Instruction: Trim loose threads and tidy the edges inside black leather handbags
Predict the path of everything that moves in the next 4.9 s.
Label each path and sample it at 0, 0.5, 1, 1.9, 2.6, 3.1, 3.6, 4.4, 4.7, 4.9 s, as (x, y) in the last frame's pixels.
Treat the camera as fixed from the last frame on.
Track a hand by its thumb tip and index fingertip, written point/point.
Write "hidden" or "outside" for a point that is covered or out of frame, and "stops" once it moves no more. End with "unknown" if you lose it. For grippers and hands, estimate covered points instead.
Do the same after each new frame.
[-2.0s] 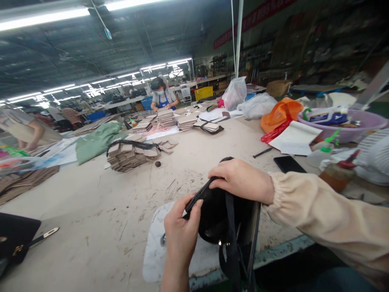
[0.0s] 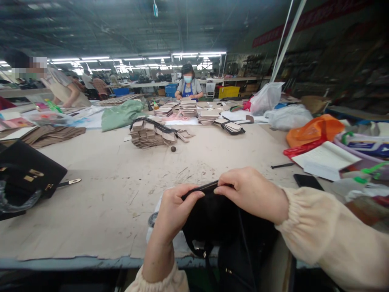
black leather handbag with black lining: (235, 240) (233, 237) (236, 236) (243, 241) (241, 250) (253, 268) (250, 252) (254, 251) (258, 249) (259, 248)
left hand: (201, 192)/(203, 192) (202, 192)/(202, 192) (202, 195)/(204, 199) (207, 193)/(209, 194) (213, 196)/(211, 198) (232, 196)/(226, 198) (233, 194)/(226, 197) (246, 191)/(238, 191) stops
right hand: (217, 188)/(223, 193) (216, 185)/(226, 191) (217, 184)/(225, 188) (226, 183)/(233, 186) (226, 186)/(231, 184) (259, 199)/(256, 184) (258, 190)/(253, 181) (259, 186)/(257, 184) (269, 188)/(265, 179) (271, 186)/(268, 182)

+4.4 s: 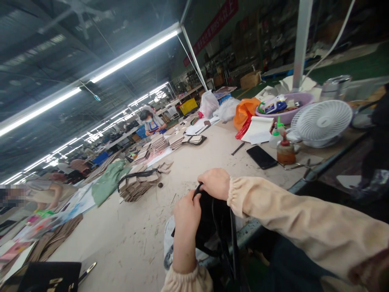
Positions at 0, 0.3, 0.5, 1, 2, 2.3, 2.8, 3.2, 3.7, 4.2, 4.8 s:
black leather handbag with black lining: (215, 230) (216, 227) (216, 225) (215, 227) (216, 224) (216, 223) (221, 234) (217, 242) (206, 227) stops
left hand: (196, 195)/(197, 196) (197, 192)/(198, 196) (198, 192)/(199, 196) (199, 193)/(200, 196) (200, 184)/(199, 190) (200, 182)/(198, 186) (192, 196)/(190, 207) (185, 232)/(182, 248) (188, 225)/(181, 221) (193, 203)/(192, 210) (191, 200)/(190, 210)
right hand: (201, 187)/(203, 185) (206, 186)/(205, 180) (206, 184)/(207, 181) (207, 183)/(208, 181) (243, 210)/(237, 191) (233, 283)/(218, 265) (267, 231)/(249, 198) (232, 191)/(220, 172) (212, 190)/(203, 180) (207, 193)/(203, 190) (207, 193)/(207, 194)

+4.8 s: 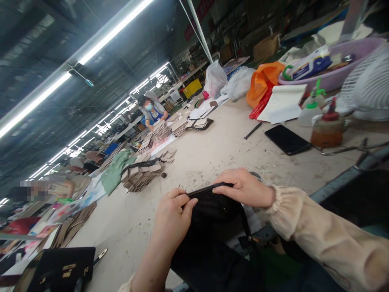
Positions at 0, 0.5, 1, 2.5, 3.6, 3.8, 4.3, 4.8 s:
black leather handbag with black lining: (211, 237) (211, 238) (212, 244) (214, 234) (211, 234) (209, 234) (219, 227) (216, 230)
left hand: (193, 198)/(192, 211) (194, 198)/(193, 210) (195, 198)/(192, 210) (194, 192)/(190, 205) (194, 192)/(192, 202) (192, 201)/(189, 210) (195, 190)/(192, 199) (194, 191)/(192, 201)
right hand: (215, 190)/(214, 192) (214, 189)/(215, 191) (214, 201)/(204, 193) (219, 184)/(225, 186) (210, 190)/(215, 192) (210, 188)/(215, 191) (223, 184)/(227, 186) (218, 194)/(220, 191)

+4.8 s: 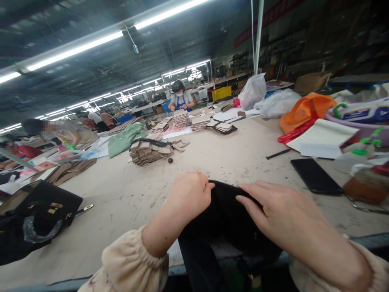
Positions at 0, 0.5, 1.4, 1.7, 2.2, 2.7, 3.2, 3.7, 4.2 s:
black leather handbag with black lining: (225, 231) (221, 236) (228, 232) (231, 232) (218, 238) (222, 232) (234, 233) (236, 233) (238, 233)
left hand: (212, 184)/(204, 193) (211, 185)/(204, 194) (211, 183)/(203, 194) (211, 183)/(203, 194) (209, 195)/(202, 202) (203, 184)/(200, 192) (212, 191)/(208, 185) (213, 184)/(206, 190) (214, 182)/(206, 191)
right hand: (240, 197)/(240, 195) (227, 190)/(232, 200) (263, 197)/(270, 204) (258, 197)/(265, 203) (227, 189)/(229, 197) (234, 188)/(236, 196) (243, 186)/(246, 196) (242, 188)/(246, 198) (241, 190)/(245, 199)

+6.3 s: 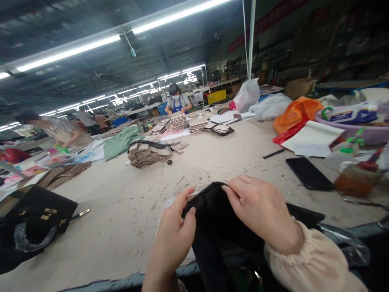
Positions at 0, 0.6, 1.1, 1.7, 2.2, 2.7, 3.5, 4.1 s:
black leather handbag with black lining: (237, 237) (236, 250) (232, 261) (238, 291) (240, 282) (242, 279) (237, 280) (238, 281)
left hand: (194, 209)/(195, 191) (186, 208)/(195, 198) (184, 214)/(192, 203) (201, 205)/(206, 199) (210, 205)/(211, 205) (212, 206)/(213, 212) (212, 210)/(219, 201) (211, 208)/(207, 201)
right hand: (230, 188)/(234, 197) (224, 186)/(235, 200) (220, 196)/(233, 207) (231, 198)/(237, 210) (235, 197)/(242, 211) stops

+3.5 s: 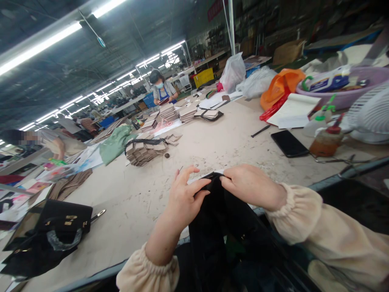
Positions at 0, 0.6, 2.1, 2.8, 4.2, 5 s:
black leather handbag with black lining: (227, 230) (228, 231) (229, 229) (231, 228) (236, 228) (235, 226)
left hand: (205, 189)/(209, 181) (204, 188)/(201, 183) (203, 182)/(202, 188) stops
right hand: (222, 176)/(230, 184) (223, 176)/(230, 185) (216, 177)/(224, 179) (216, 173)/(224, 178) (211, 177)/(207, 172) (210, 174)/(214, 176)

